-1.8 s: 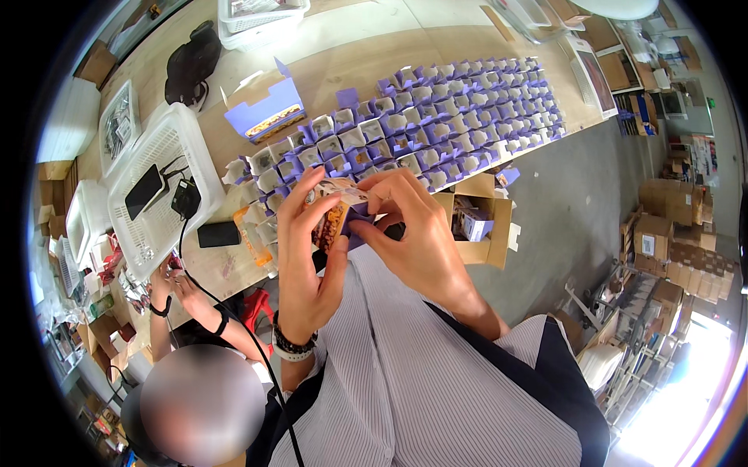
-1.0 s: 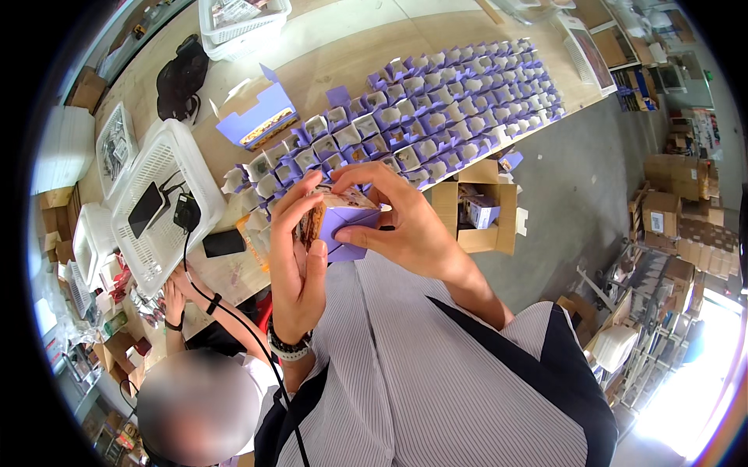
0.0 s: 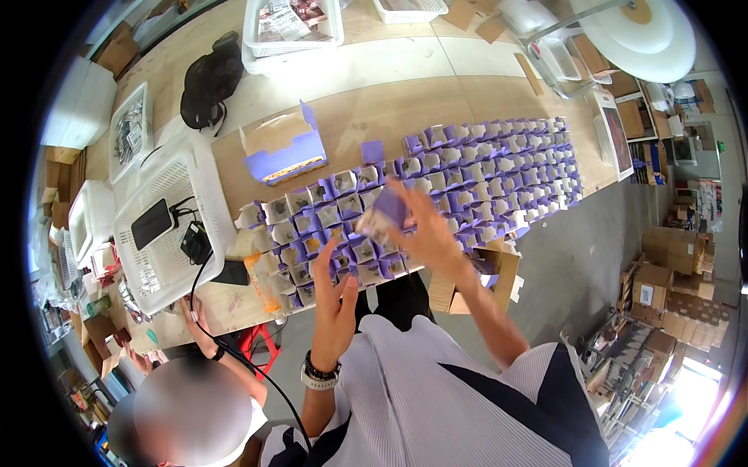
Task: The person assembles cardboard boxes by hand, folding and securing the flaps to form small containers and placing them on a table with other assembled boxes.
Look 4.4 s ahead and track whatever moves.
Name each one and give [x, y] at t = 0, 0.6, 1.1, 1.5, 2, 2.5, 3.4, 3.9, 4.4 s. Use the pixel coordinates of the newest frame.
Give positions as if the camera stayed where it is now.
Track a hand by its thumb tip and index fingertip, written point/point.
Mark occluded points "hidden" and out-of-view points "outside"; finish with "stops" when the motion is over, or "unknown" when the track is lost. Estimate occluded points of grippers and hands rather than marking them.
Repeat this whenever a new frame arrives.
small purple printed cardboard box: [385, 214] [391, 141] [386, 147] stops
small purple printed cardboard box: [414, 144] [414, 144] [414, 144] [414, 144] [415, 139] [408, 186] [442, 324] [399, 350] [351, 384]
left hand: [353, 279]/[337, 242] [364, 286]/[351, 252] [368, 279]/[358, 246] [369, 279]/[360, 247] [375, 280]/[372, 249] [383, 263]/[368, 212] [422, 338]/[408, 258] [387, 330]/[355, 274] [337, 365]/[334, 295]
right hand: [390, 232]/[391, 181] [387, 155]/[397, 126] [392, 151]/[393, 136] [428, 149]/[416, 133] [411, 149]/[410, 136] [409, 212]/[395, 169] [417, 334]/[429, 285] [384, 349]/[406, 301] [374, 359]/[359, 314]

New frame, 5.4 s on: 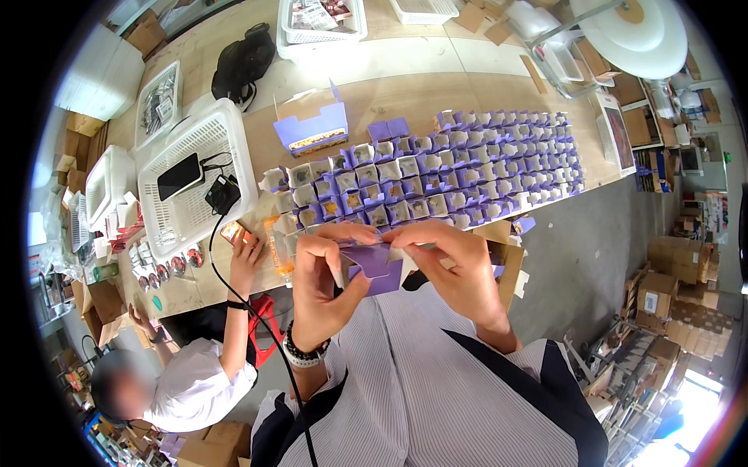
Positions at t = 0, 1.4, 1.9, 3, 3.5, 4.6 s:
small purple printed cardboard box: [373, 267] [374, 269] [374, 271] [381, 242] [374, 236] [367, 245]
left hand: [368, 273]/[340, 262] [365, 265]/[350, 247] [357, 279]/[364, 244] [389, 274]/[384, 221] [383, 266]/[378, 214] [384, 286]/[356, 212]
right hand: [404, 248]/[397, 234] [393, 273]/[378, 258] [381, 279]/[373, 239] [388, 257]/[383, 202] [381, 246]/[382, 194] [378, 249]/[374, 197]

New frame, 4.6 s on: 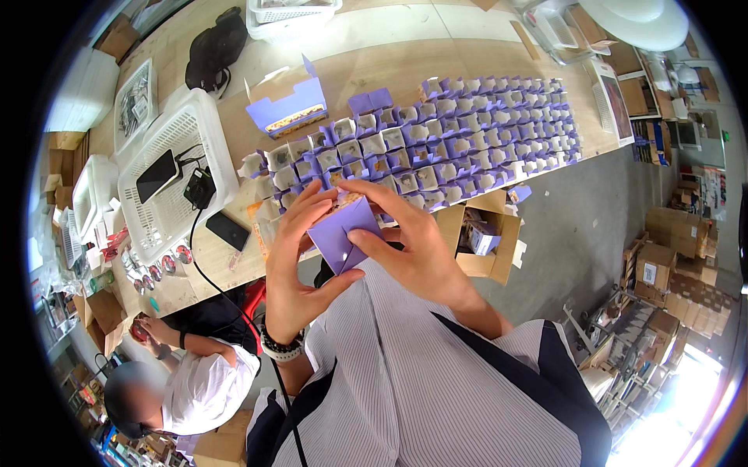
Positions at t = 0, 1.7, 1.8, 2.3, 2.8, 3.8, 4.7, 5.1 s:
small purple printed cardboard box: [345, 231] [400, 93] stops
small purple printed cardboard box: [430, 89] [430, 89] [432, 87] [432, 58] [402, 132] [312, 251] [298, 283] [298, 273]
left hand: [365, 277]/[326, 199] [383, 221]/[369, 185] [388, 217]/[379, 183] [389, 184]/[383, 142] [376, 179]/[362, 129] [283, 212]/[313, 189] [329, 242]/[322, 193] [339, 249]/[323, 198]
right hand: [354, 237]/[346, 180] [434, 88]/[426, 81] [432, 88]/[425, 84] [432, 66]/[429, 56] [396, 145]/[396, 130] [379, 235]/[353, 226] [351, 259]/[332, 228] [354, 237]/[334, 208]

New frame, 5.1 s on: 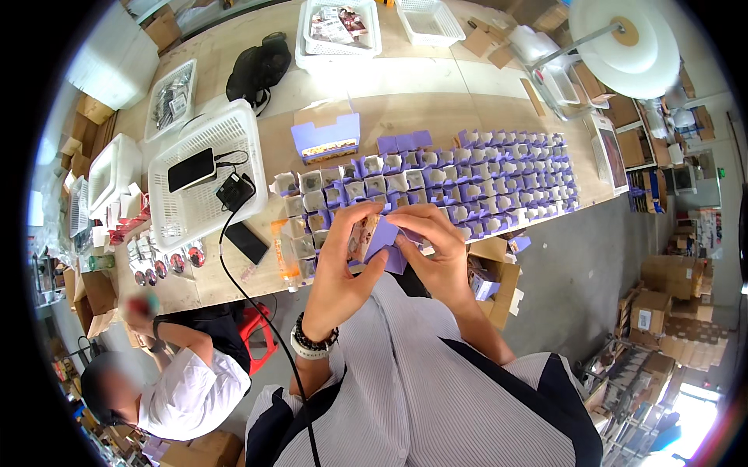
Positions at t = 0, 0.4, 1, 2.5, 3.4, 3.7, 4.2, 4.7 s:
small purple printed cardboard box: [379, 242] [385, 248] [387, 247] [401, 233] [443, 131] stops
small purple printed cardboard box: [467, 138] [467, 138] [467, 138] [467, 138] hidden hidden [464, 141] [462, 114]
left hand: [383, 252]/[377, 206] [383, 259]/[375, 209] [384, 263]/[378, 213] [384, 251]/[384, 198] [397, 244]/[388, 221] [408, 241]/[399, 218] [430, 232]/[429, 212] [428, 219]/[422, 189]
right hand: [394, 245]/[387, 214] [392, 268]/[382, 228] [400, 254]/[391, 223] [404, 248]/[397, 211] [438, 141]/[435, 127] [432, 143]/[430, 130] [460, 139]/[462, 137] [475, 137]/[472, 130]

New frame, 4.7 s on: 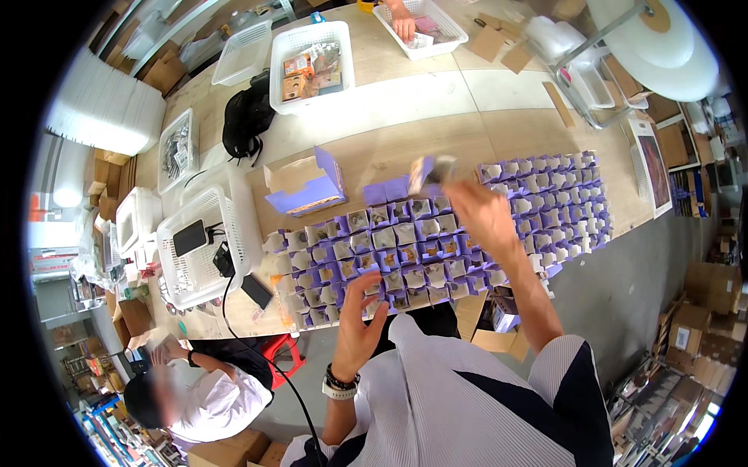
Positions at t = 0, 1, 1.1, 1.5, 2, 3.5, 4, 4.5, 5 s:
small purple printed cardboard box: [430, 175] [288, 385] [286, 392] [272, 410] [264, 418] [277, 402] [274, 410] [275, 420] [284, 422]
left hand: [386, 308]/[377, 277] [346, 373]/[315, 336] [345, 376]/[316, 341] [337, 394]/[307, 357] [332, 390]/[310, 367] [317, 361]/[307, 345] [304, 369]/[297, 340] [293, 366]/[309, 339] [308, 360]/[320, 358]
right hand: [454, 198]/[449, 190] [347, 364]/[343, 347] [343, 365]/[340, 350] [336, 367]/[329, 363] [326, 376]/[320, 372] [329, 362]/[326, 329] [331, 357]/[321, 327] [330, 369]/[326, 335] [330, 363]/[338, 345]

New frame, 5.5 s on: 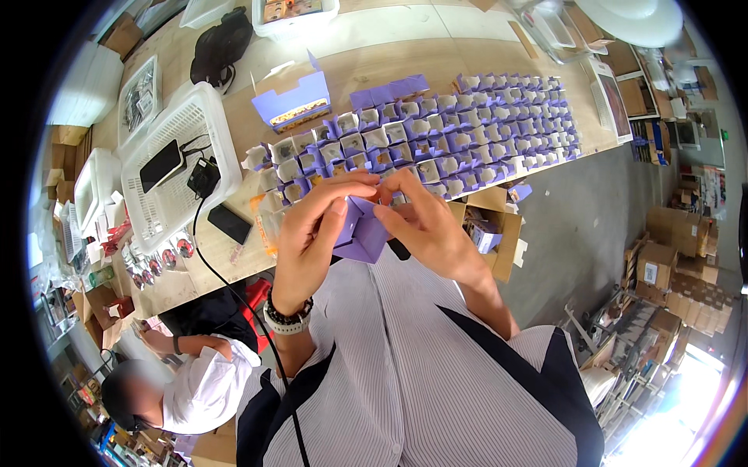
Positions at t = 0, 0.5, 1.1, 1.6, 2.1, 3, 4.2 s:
small purple printed cardboard box: [360, 230] [361, 228] [367, 184] [362, 161] [363, 167] [366, 174] [363, 211]
left hand: [345, 202]/[370, 191] [333, 192]/[354, 174] [370, 209]/[338, 162] [347, 196]/[331, 163] [335, 194]/[329, 158] [377, 211]/[342, 146] [387, 245]/[355, 172]
right hand: [377, 214]/[382, 199] [382, 220]/[383, 212] [380, 202]/[383, 145] [373, 196]/[393, 136] [368, 190]/[380, 134] [387, 173]/[398, 157] [385, 203]/[370, 161]

